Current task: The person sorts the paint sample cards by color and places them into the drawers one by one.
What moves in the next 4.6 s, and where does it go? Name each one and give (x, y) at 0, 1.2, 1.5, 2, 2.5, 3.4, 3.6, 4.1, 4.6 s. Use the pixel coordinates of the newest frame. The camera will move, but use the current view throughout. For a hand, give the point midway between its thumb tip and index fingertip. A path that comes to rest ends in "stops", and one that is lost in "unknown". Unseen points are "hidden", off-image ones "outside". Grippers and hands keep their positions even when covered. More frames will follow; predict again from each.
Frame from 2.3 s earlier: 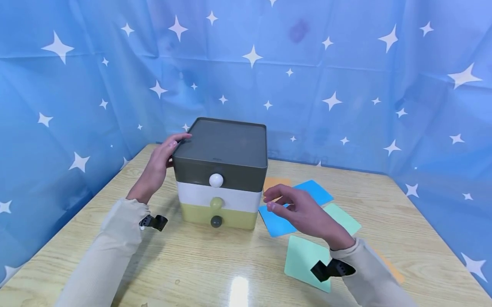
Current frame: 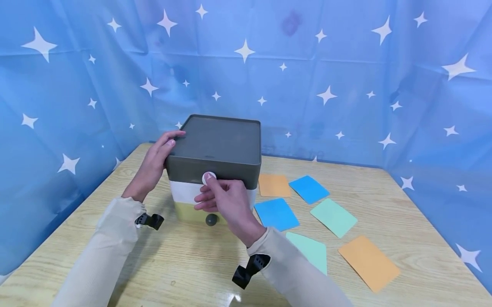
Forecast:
dark gray drawer with white knob: (212, 171) (206, 191) (206, 193) (205, 198) stops
blue paint sample card: (277, 215) (277, 215) (277, 215) (277, 215) (277, 215) (277, 215) (275, 216) (275, 214) (278, 200)
right hand: (207, 184) (200, 211) (199, 215) (197, 222) (198, 263) (275, 213) (273, 212) (275, 209) (280, 198)

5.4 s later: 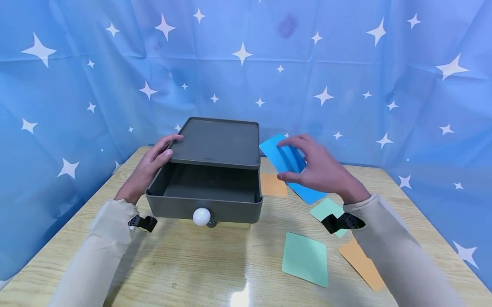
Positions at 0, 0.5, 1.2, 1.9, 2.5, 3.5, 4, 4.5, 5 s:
blue paint sample card: (284, 157) (251, 151) (223, 183) (206, 187) stops
right hand: (285, 161) (258, 161) (233, 195) (252, 176) (287, 164) (308, 186) (310, 189) (310, 193) (315, 188)

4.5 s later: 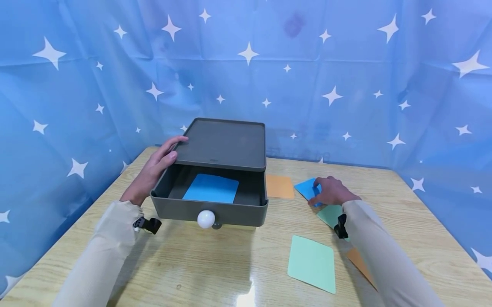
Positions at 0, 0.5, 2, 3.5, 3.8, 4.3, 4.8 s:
blue paint sample card: (312, 191) (316, 186) (300, 148) (228, 187) (224, 194) (224, 194) (216, 184)
right hand: (317, 195) (322, 190) (307, 156) (247, 196) (244, 204) (244, 201) (257, 183)

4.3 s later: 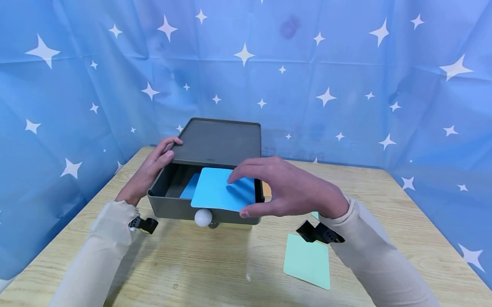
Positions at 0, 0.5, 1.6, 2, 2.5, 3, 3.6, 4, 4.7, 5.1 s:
dark gray drawer with white knob: (205, 201) (205, 201) (205, 201) (205, 201) (205, 201) (206, 200) (209, 192) (211, 182) (214, 175) (216, 173)
blue paint sample card: (223, 190) (215, 180) (215, 180) (215, 180) (215, 180) (215, 180) (215, 180) (215, 180) hidden hidden
right hand: (241, 199) (253, 181) (302, 190) (281, 218) (228, 244) (207, 221) (206, 209) (210, 194) (215, 184) (217, 182)

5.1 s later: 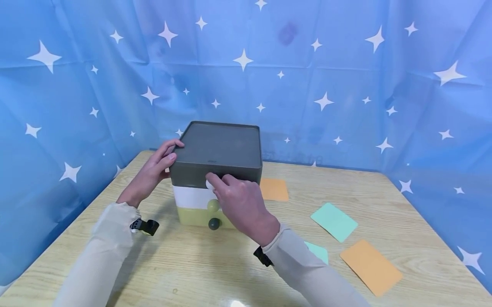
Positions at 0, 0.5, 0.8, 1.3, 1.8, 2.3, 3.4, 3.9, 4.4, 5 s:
white drawer with green knob: (214, 200) (214, 200) (214, 200) (215, 200) (215, 200) (214, 204) (211, 218) (210, 223) stops
right hand: (217, 185) (220, 200) (219, 207) (222, 206) (221, 206) (222, 211) (221, 235) (220, 241) (229, 247) (304, 218)

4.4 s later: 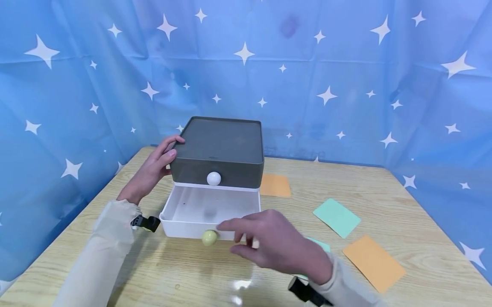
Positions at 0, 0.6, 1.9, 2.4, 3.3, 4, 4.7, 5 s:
mint green paint sample card: (337, 218) (337, 218) (334, 218) (331, 215) (296, 210) (267, 215) (237, 215) (232, 211)
right hand: (230, 245) (306, 214) (338, 219) (334, 217) (298, 216) (273, 225) (244, 222) (238, 220)

